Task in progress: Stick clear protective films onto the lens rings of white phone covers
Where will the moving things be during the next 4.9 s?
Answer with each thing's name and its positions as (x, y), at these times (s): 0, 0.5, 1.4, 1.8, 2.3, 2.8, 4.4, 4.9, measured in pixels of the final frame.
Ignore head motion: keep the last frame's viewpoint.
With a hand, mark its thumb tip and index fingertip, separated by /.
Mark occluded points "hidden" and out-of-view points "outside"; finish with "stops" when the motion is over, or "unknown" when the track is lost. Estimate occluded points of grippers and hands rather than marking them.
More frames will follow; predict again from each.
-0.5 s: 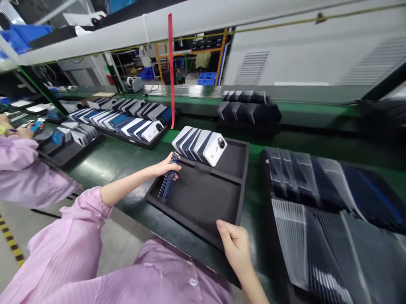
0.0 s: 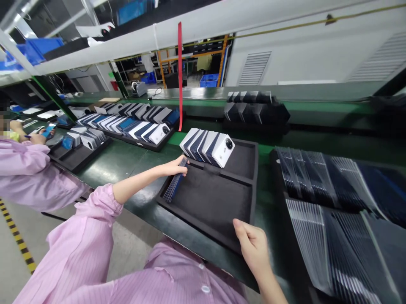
stack of white phone covers: (223, 150) (223, 150) (223, 150) (223, 146) (226, 146) (237, 146) hidden hidden
left hand: (186, 173)/(188, 164) (178, 166)/(180, 154) (170, 156)/(177, 155) (169, 158)/(176, 155) (168, 157)/(177, 156) (170, 164)/(169, 156) unknown
right hand: (235, 219)/(250, 240) (233, 218)/(247, 240) (219, 173)/(224, 175) (215, 160)/(218, 145) (225, 156)/(225, 145) (240, 152)/(241, 146) unknown

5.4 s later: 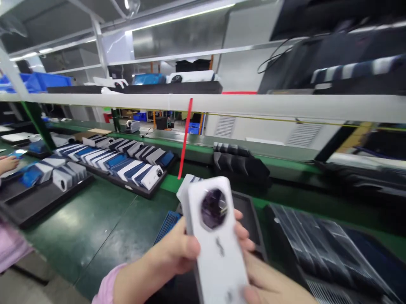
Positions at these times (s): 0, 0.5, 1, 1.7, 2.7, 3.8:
stack of white phone covers: (217, 243) (244, 256) (245, 249) (236, 239) (241, 241) (251, 260)
clear protective lens film: (214, 208) (255, 232) (262, 238) (298, 233) (323, 213) (259, 229)
left hand: (197, 247)/(237, 218) (247, 236)/(253, 250) (255, 249)/(252, 250) (212, 211)/(252, 226) (213, 218)/(257, 230) (232, 227)/(268, 257)

